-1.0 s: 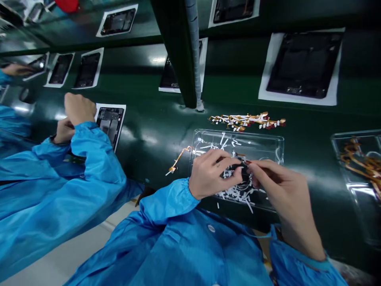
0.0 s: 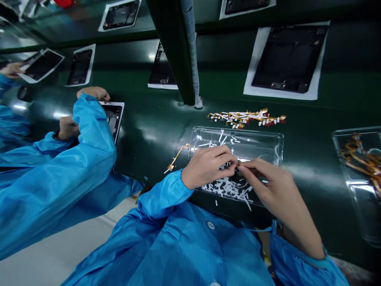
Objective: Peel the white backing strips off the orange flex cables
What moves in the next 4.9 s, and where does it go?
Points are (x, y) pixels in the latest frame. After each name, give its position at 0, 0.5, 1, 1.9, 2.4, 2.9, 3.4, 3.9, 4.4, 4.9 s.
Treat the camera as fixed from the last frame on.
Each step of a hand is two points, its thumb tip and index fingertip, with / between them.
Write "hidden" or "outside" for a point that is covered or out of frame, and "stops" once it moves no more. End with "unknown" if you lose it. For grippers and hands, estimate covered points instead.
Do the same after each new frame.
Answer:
orange flex cable: (237, 164) (235, 163) (236, 159) (242, 161) (240, 162) (246, 163) (240, 161) (240, 165) (239, 159) (239, 154)
left hand: (233, 162)/(234, 163) (229, 161)/(229, 163) (230, 157)/(234, 158) (243, 166)/(241, 162) (234, 160)/(235, 162) (244, 163)/(242, 162) (243, 167)/(244, 165) (239, 168)/(240, 167) (241, 160)/(234, 163) (239, 154)/(239, 158)
right hand: (240, 170)/(237, 171) (240, 169)/(236, 171) (244, 169)/(239, 165) (243, 170)/(237, 166) (246, 171)/(241, 168) (259, 182)/(267, 145) (250, 171)/(251, 145) (247, 169)/(250, 169) (244, 167)/(245, 169) (244, 166)/(242, 159)

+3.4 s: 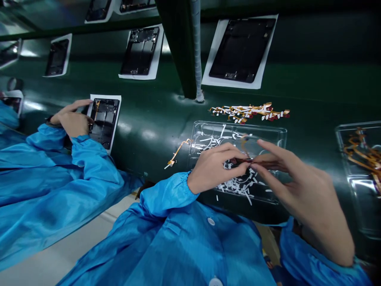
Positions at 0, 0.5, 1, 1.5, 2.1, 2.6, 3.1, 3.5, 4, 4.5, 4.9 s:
orange flex cable: (245, 157) (245, 161) (243, 155) (244, 151) (240, 148) (176, 130) (162, 126) (162, 126) (162, 126) hidden hidden
orange flex cable: hidden hidden hidden hidden hidden hidden hidden (278, 112) (244, 155) stops
left hand: (248, 164)/(249, 162) (244, 165)/(245, 164) (245, 157)/(238, 159) (244, 150)/(242, 154) (241, 153)/(243, 157) (163, 126)/(164, 131) (147, 133)/(143, 126) (187, 141)/(193, 139) (247, 153)/(254, 149) (246, 155)/(245, 152) (235, 153)/(239, 152)
right hand: (255, 168)/(257, 140) (252, 166)/(255, 166) (248, 163)/(249, 165) (249, 163)/(247, 155) (245, 159)/(243, 153) (256, 145)/(261, 150) (244, 114)/(251, 114) (284, 109)/(284, 109) (258, 159)/(256, 156) (250, 160)/(246, 157) (252, 159)/(248, 157)

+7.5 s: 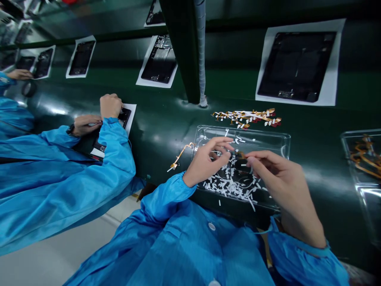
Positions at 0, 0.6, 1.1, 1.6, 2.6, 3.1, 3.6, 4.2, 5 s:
orange flex cable: (237, 153) (224, 143) (241, 158) (240, 146) (242, 159) (238, 153) (238, 150) (231, 152) (153, 131)
left hand: (231, 155)/(236, 144) (217, 133)/(221, 131) (241, 159)/(242, 159) (219, 147)/(227, 145) (241, 161)/(242, 159) (242, 154)/(232, 159) (241, 153)/(238, 157) (222, 153)/(223, 156) (139, 138)/(141, 134)
right hand: (247, 159)/(243, 157) (249, 165)/(247, 163) (243, 165)/(240, 162) (270, 172)/(263, 155) (250, 163)/(247, 159) (245, 162)/(243, 163) (242, 164)/(239, 151) (250, 163)/(250, 163) (253, 115)/(256, 116)

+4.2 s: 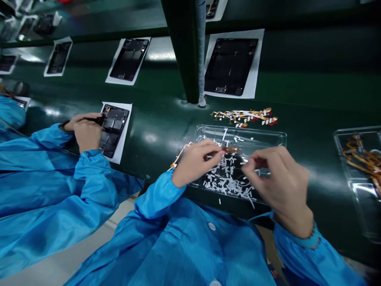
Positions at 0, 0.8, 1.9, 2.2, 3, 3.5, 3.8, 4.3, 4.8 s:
orange flex cable: (231, 150) (152, 131) (153, 134) (153, 134) (153, 134) (153, 134) (153, 134) hidden hidden
orange flex cable: hidden hidden (263, 184) (265, 175) (251, 169) (245, 168) (246, 167) (244, 165) (241, 169)
left hand: (222, 151)/(223, 154) (138, 139)/(140, 134) (257, 179)/(268, 165) (264, 172)/(269, 161) (247, 170)/(255, 170) (244, 168)/(247, 164) (239, 165)/(246, 161) (240, 165)/(242, 164) (238, 167)/(238, 167)
right hand: (250, 161)/(250, 161) (251, 114)/(254, 116) (263, 190)/(253, 179) (283, 182)/(272, 172) (255, 178)/(247, 170) (250, 174)/(246, 168) (253, 173)/(249, 167) unknown

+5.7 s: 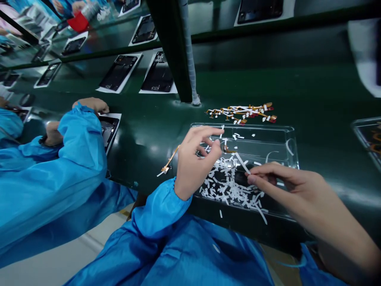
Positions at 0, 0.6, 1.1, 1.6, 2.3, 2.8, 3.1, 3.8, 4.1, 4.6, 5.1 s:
orange flex cable: (225, 148) (247, 169) (253, 180) (249, 167) (250, 160) (253, 156) (249, 155) (149, 137) (137, 138) (127, 138) (127, 138)
orange flex cable: hidden hidden hidden hidden hidden hidden hidden hidden hidden (250, 103) (252, 112)
bunch of orange flex cables with white backing: (242, 114) (242, 114) (242, 114) (242, 114) (242, 114) (242, 114) (242, 114) (242, 114) (242, 114) (231, 96) (234, 101)
left hand: (220, 144)/(226, 140) (239, 167)/(243, 168) (256, 181)/(251, 179) (251, 171)/(252, 168) (257, 162)/(250, 165) (255, 164)/(254, 169) (248, 164)/(255, 170) (141, 127)/(146, 134) (133, 138)/(130, 132) (129, 146)/(133, 142) (170, 159)/(175, 156)

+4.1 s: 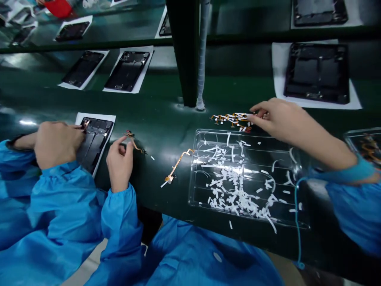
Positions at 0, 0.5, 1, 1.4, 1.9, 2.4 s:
orange flex cable: (136, 145) (128, 146) (128, 146) (128, 146) hidden hidden
orange flex cable: hidden (255, 111) (262, 121) (307, 164) (299, 163) (285, 170)
bunch of orange flex cables with white backing: (233, 121) (239, 104) (247, 110) (263, 115) (249, 110) (242, 113)
left hand: (130, 144)/(127, 137) (128, 154)/(132, 149) (179, 170)/(185, 167) (245, 116)/(260, 116) (233, 100)/(232, 99) (229, 108)/(226, 107)
right hand: (246, 117)/(251, 113) (259, 105)/(260, 108) (274, 121)/(272, 119) (316, 150)/(311, 144) (313, 168)/(306, 164) (300, 173)/(289, 169)

